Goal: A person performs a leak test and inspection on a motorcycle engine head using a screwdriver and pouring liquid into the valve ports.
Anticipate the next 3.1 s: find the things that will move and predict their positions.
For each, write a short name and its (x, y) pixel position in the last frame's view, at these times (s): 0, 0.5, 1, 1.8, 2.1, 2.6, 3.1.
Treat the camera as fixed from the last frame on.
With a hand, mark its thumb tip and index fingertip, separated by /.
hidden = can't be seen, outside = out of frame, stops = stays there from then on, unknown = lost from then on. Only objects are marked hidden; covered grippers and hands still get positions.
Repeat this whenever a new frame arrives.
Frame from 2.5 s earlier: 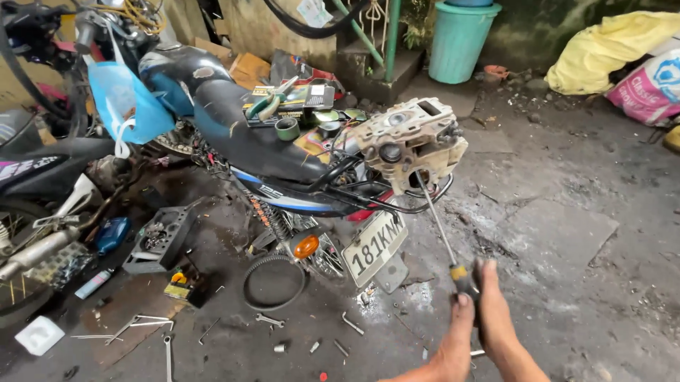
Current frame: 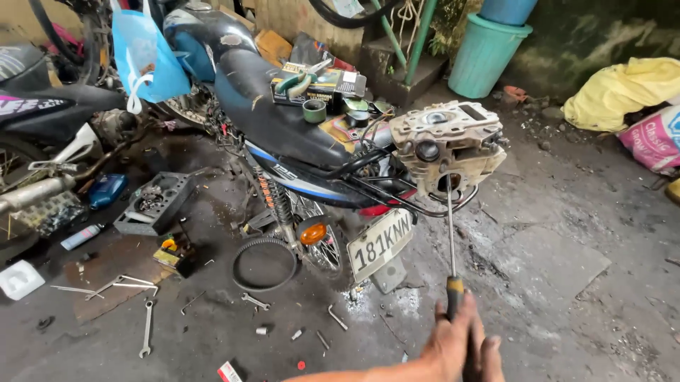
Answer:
clear plastic bottle of red liquid: hidden hidden outside (129, 334) (309, 157) (350, 82) (380, 60)
left hand: (479, 298)/(462, 304) (468, 286)/(444, 304) outside (181, 327)/(114, 289) (332, 177)/(347, 80) (357, 107)/(415, 59) (387, 100)/(449, 54)

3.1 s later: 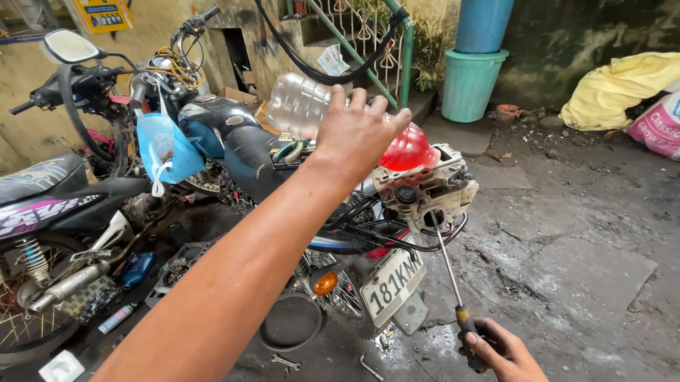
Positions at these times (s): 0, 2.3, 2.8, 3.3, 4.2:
long screwdriver with black and yellow handle: (461, 310) (474, 303) (483, 306) (471, 307) (462, 312)
right hand: (468, 333)/(460, 331) (485, 312)/(467, 314) (477, 321)/(477, 316) (476, 321)/(467, 328) (473, 328)/(474, 302)

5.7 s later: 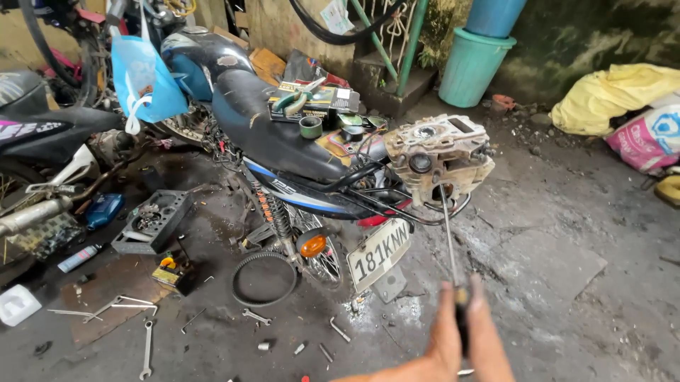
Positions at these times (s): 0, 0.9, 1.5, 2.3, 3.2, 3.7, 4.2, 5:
long screwdriver with black and yellow handle: (458, 289) (455, 287) (457, 281) (467, 273) (457, 284) (459, 289) (463, 281) (458, 278)
left hand: (445, 284)/(480, 300) (446, 282)/(482, 299) (443, 280)/(477, 293) (450, 277)/(462, 283) (444, 274)/(474, 297) (443, 277)/(476, 301) (452, 287)/(482, 294) (461, 300)/(474, 296)
right hand: (487, 271)/(458, 286) (477, 301)/(468, 270) (482, 316)/(470, 284) (489, 273)/(482, 252) (482, 267)/(465, 285) (486, 273)/(456, 274) (480, 296)/(489, 269) (490, 296)/(460, 282)

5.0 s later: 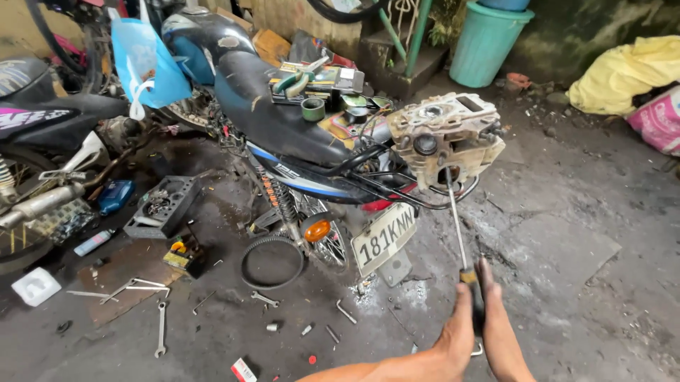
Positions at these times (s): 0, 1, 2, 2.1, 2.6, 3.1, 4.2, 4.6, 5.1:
long screwdriver with black and yellow handle: (466, 272) (471, 273) (480, 283) (468, 285) (477, 279) (475, 282) (467, 276) (473, 279) (469, 283)
left hand: (469, 294)/(482, 291) (451, 256)/(447, 260) (453, 263)/(495, 284) (448, 265)/(491, 281) (452, 267)/(496, 290) (452, 269)/(490, 291) (457, 256)/(465, 251) (444, 254)/(481, 277) (448, 260)/(484, 266)
right hand: (499, 291)/(469, 276) (473, 269)/(465, 279) (481, 296)/(509, 257) (479, 290)/(506, 256) (501, 282)/(524, 253) (510, 282)/(526, 257) (478, 273)/(498, 234) (484, 261)/(493, 231) (486, 271)/(514, 242)

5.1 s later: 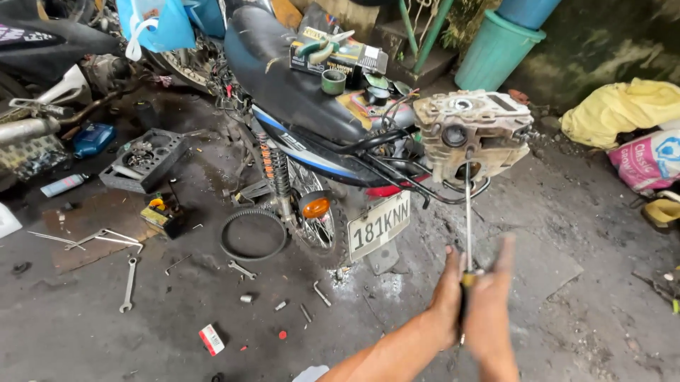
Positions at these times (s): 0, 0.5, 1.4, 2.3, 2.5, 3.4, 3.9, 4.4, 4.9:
long screwdriver with black and yellow handle: (469, 274) (464, 275) (476, 269) (464, 261) (485, 260) (460, 266) (449, 262) (471, 262) (458, 264)
left hand: (450, 250)/(483, 260) (447, 254)/(481, 279) (453, 260)/(487, 278) (457, 265)/(492, 287) (471, 275)/(486, 284) (480, 155)/(399, 85) (447, 161)/(410, 131) (476, 194)/(457, 197) (473, 193)/(455, 196)
right hand: (492, 264)/(519, 240) (498, 285)/(508, 247) (495, 291)/(492, 258) (512, 269)/(502, 254) (500, 246)/(489, 228) (459, 239)/(442, 233) (442, 240)/(450, 234) (459, 236)/(460, 227) (463, 233)/(447, 227)

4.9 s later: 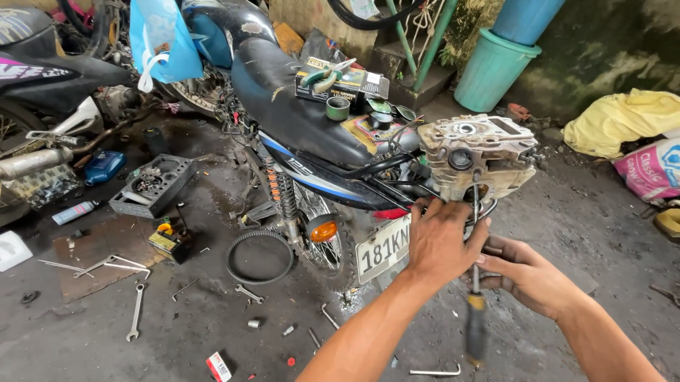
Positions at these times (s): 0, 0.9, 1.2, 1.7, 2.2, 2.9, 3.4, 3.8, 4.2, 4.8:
long screwdriver with black and yellow handle: (475, 293) (482, 294) (490, 295) (498, 296) (481, 291) (493, 293) (479, 292) (480, 291) (487, 292) (485, 294)
left hand: (487, 220)/(468, 222) (482, 221)/(470, 226) (483, 223)/(469, 228) (484, 225)/(471, 227) (481, 225)/(469, 227) (469, 235)/(469, 224) stops
right hand: (478, 260)/(461, 253) (484, 261)/(465, 258) (474, 266)/(479, 262) (480, 264)/(481, 266) (485, 262)/(466, 262) (477, 269)/(481, 270) (478, 266)/(463, 266) (480, 264)/(462, 264) (480, 266)/(463, 256) (475, 271)/(484, 272)

